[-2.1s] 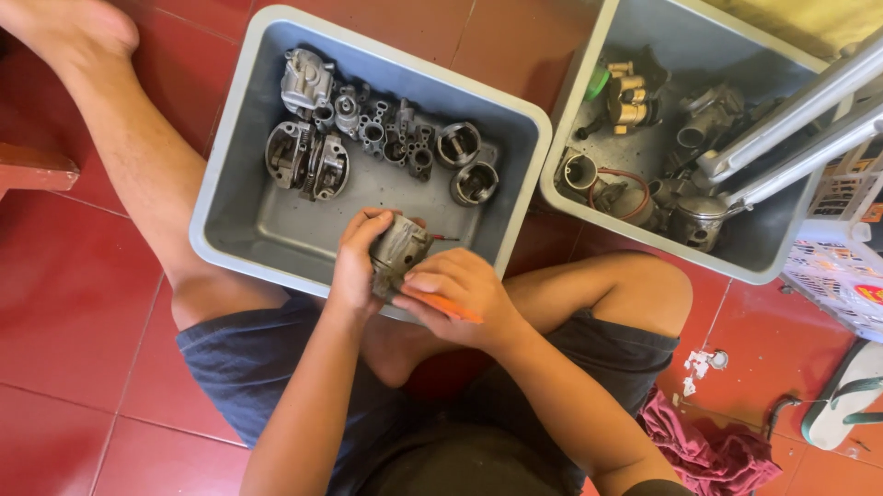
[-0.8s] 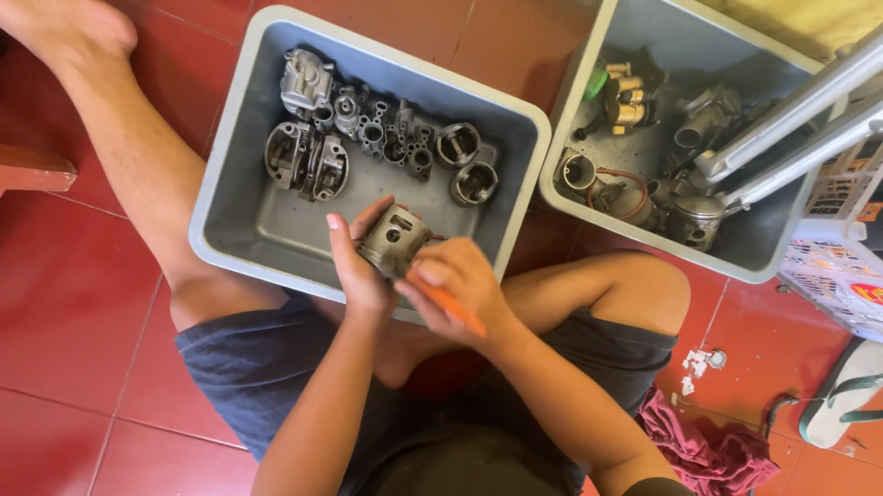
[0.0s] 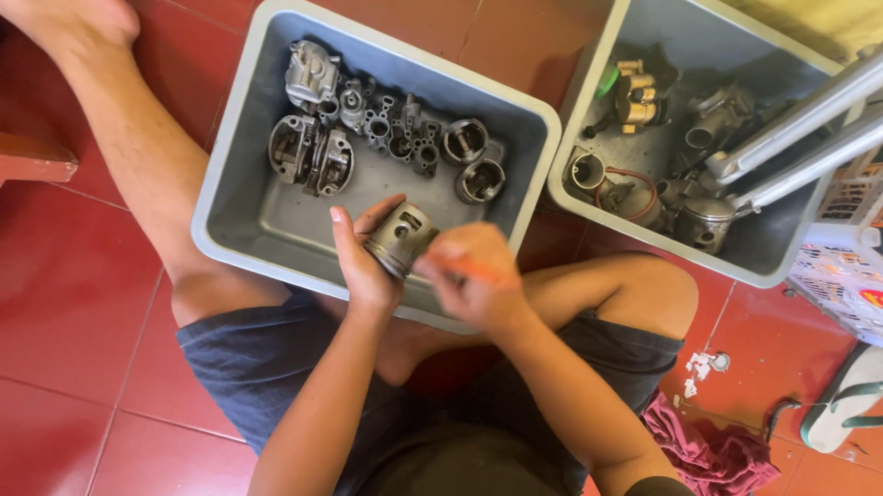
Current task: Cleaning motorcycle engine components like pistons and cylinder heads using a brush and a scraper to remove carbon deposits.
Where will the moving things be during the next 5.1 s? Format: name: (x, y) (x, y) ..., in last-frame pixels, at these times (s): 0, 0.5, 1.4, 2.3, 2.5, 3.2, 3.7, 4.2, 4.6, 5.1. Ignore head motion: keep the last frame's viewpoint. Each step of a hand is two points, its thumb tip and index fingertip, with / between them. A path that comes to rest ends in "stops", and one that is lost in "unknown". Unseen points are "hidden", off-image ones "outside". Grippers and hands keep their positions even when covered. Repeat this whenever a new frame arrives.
metal piston with side ports: (402, 238) (404, 242) (403, 240) (397, 226) (417, 216) stops
orange-handled brush: (462, 267) (470, 263) (477, 269) (476, 264) (471, 263) (498, 241) (516, 240) (498, 243) (498, 243) (481, 257)
left hand: (326, 211)/(398, 196) (338, 213)/(402, 200) (340, 206)/(400, 197) (345, 189)/(389, 203) (370, 187)/(417, 194) (380, 187)/(418, 202) (383, 200)/(388, 209) (386, 200)/(392, 213) (383, 197)/(391, 211) (386, 199)/(388, 205)
right hand: (417, 261)/(426, 264) (422, 255)/(436, 264) (433, 259)/(443, 276) (433, 254)/(450, 244) (428, 255)/(439, 258) (457, 231)/(474, 225) (467, 225)/(484, 224) (459, 231)/(475, 229) (457, 231)/(471, 225) (439, 247)/(445, 224)

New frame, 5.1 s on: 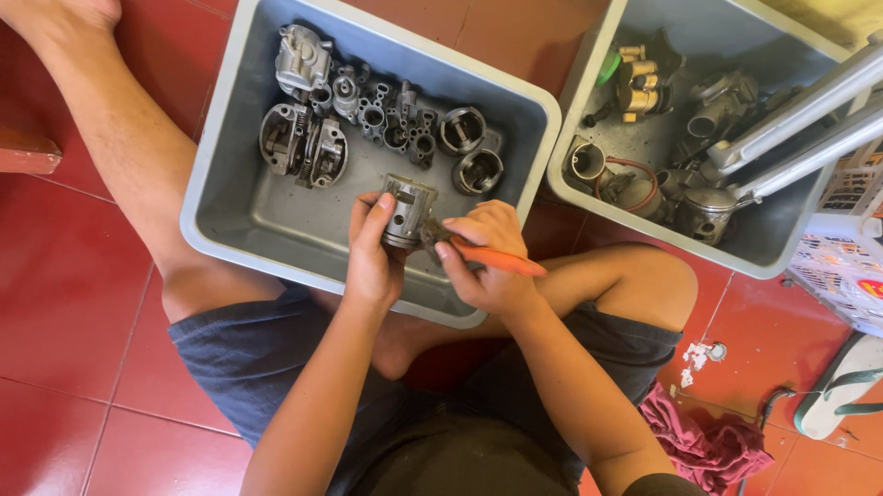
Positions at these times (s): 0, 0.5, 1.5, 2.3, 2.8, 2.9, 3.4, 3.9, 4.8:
orange-handled brush: (480, 254) (432, 269) (482, 262) (434, 312) (500, 230) (478, 257) (450, 293) (493, 234) (447, 299)
left hand: (382, 193)/(383, 199) (373, 190)/(379, 202) (377, 194)/(413, 211) (365, 195)/(393, 213) (373, 183)/(417, 200) (367, 186)/(412, 194) (367, 182)/(419, 207) (379, 182)/(420, 200) (370, 189)/(403, 198)
right hand: (437, 243)/(442, 219) (426, 251)/(394, 228) (434, 245)/(451, 228) (399, 289)/(401, 274) (458, 216)/(468, 200) (432, 246)/(442, 231) (411, 278)/(411, 263) (455, 225)/(465, 203) (407, 277)/(415, 268)

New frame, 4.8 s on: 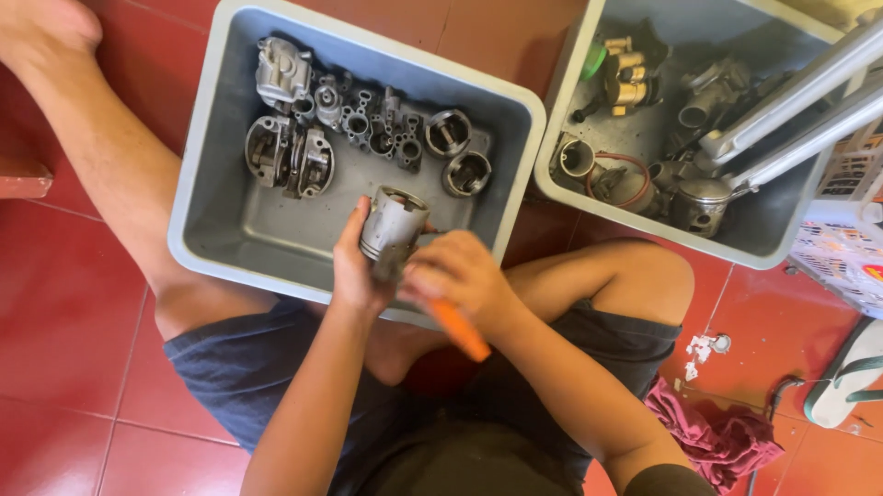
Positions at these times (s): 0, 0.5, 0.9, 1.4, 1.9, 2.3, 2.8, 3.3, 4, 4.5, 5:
orange-handled brush: (437, 304) (448, 284) (461, 288) (462, 268) (432, 298) (457, 279) (428, 307) (461, 279) (437, 309) (458, 296) (474, 275)
right hand: (397, 284)/(405, 275) (408, 275)/(413, 258) (415, 266)/(419, 255) (425, 256)/(430, 237) (396, 286)/(401, 271) (418, 269)/(424, 248) (395, 282)/(398, 276) (423, 266)/(428, 248) (397, 292)/(398, 279) (412, 279)/(416, 264) (432, 258)/(438, 244)

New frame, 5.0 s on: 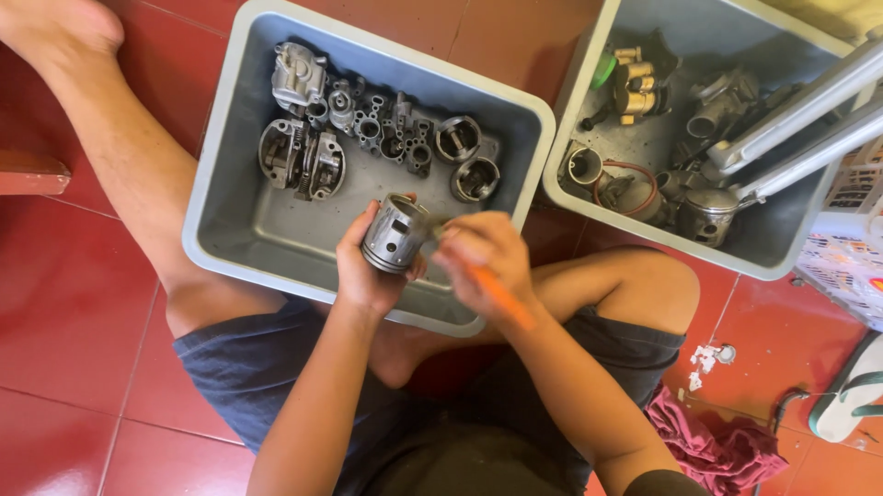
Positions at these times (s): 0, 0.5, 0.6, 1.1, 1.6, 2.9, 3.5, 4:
orange-handled brush: (477, 273) (513, 223) (500, 227) (457, 269) (453, 260) (439, 260) (452, 267) (444, 277)
left hand: (364, 199)/(407, 194) (363, 208)/(395, 201) (366, 209)/(400, 195) (367, 212)/(392, 201) (365, 213)/(382, 205) (359, 212)/(378, 211) (371, 210)/(393, 207) (374, 210)/(397, 209)
right hand: (436, 256)/(443, 242) (461, 232)/(473, 212) (464, 232)/(463, 219) (411, 270)/(424, 249) (405, 261)/(419, 241) (442, 252)/(444, 266) (456, 264)/(463, 274) (444, 277)/(450, 284)

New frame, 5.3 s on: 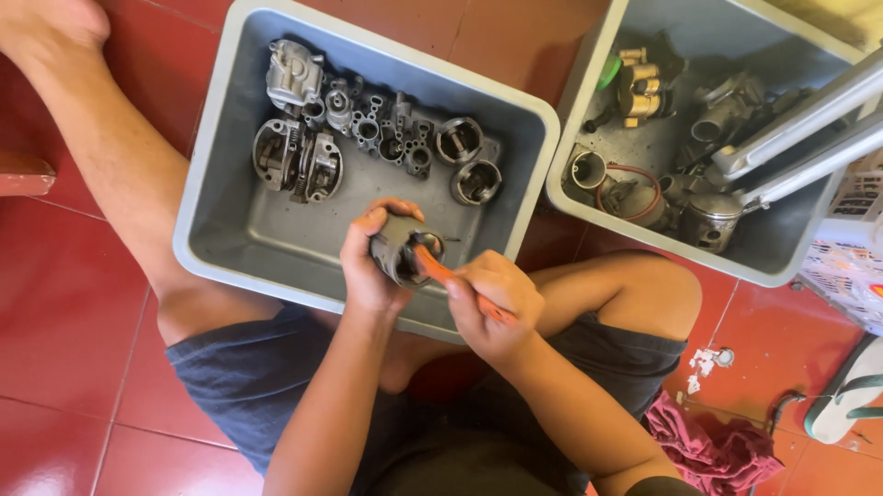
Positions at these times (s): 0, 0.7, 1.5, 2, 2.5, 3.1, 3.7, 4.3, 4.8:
metal piston with side ports: (406, 251) (415, 261) (401, 261) (388, 251) (385, 248) (392, 255) (400, 233) (395, 233) (391, 245)
orange-handled brush: (455, 282) (451, 290) (438, 286) (444, 281) (488, 277) (434, 274) (483, 235) (448, 298) (478, 255)
left hand: (377, 211)/(402, 210) (384, 223)/(409, 222) (370, 228)/(393, 224) (355, 219)/(380, 215) (350, 218)/(374, 213) (360, 223)/(384, 219) (359, 229)/(387, 204) (349, 221)/(385, 207) (334, 220)/(385, 200)
right hand: (449, 271)/(458, 288) (433, 278)/(445, 285) (404, 270)/(411, 277) (417, 260)/(433, 287) (493, 267)/(494, 271) (406, 264)/(414, 267) (453, 232)/(478, 222) (407, 285)/(415, 272) (434, 246)/(453, 234)

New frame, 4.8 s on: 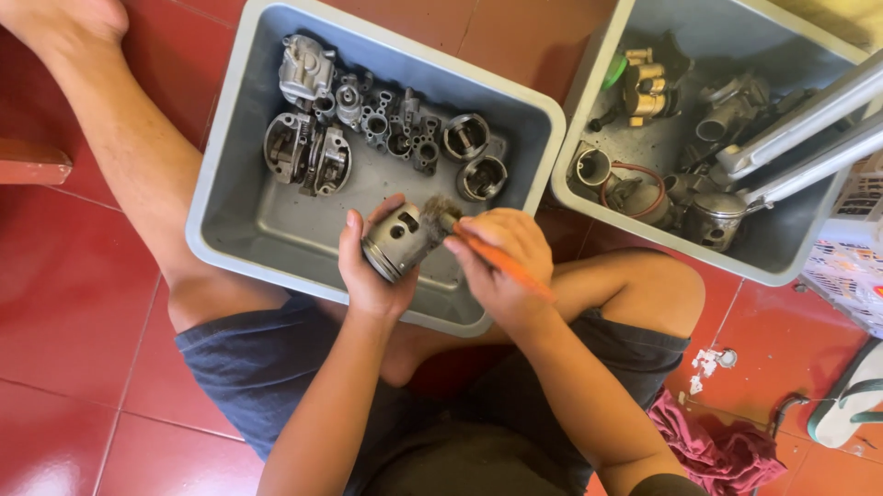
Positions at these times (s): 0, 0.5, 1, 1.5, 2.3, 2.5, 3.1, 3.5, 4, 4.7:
metal piston with side ports: (400, 241) (412, 244) (414, 245) (412, 247) (410, 244) (419, 254) (412, 245) (417, 251) (418, 250) (407, 240)
orange-handled brush: (486, 249) (458, 305) (466, 282) (485, 241) (448, 284) (454, 265) (457, 286) (460, 263) (464, 260) (442, 278)
left hand: (345, 215)/(395, 198) (340, 223)/(396, 196) (350, 224)/(405, 201) (346, 217)/(404, 204) (366, 218)/(407, 206) (393, 231)/(426, 219) (365, 218)/(403, 209) (388, 219)/(417, 211) (392, 221)/(420, 210) (349, 208)/(414, 201)
right hand: (443, 240)/(462, 228) (406, 299)/(424, 284) (425, 281)/(440, 276) (446, 237)/(467, 233) (413, 279)/(435, 290) (419, 259)/(439, 266) (422, 271)/(441, 286) (426, 249)/(441, 264) (429, 247)/(443, 257) (415, 269)/(431, 279)

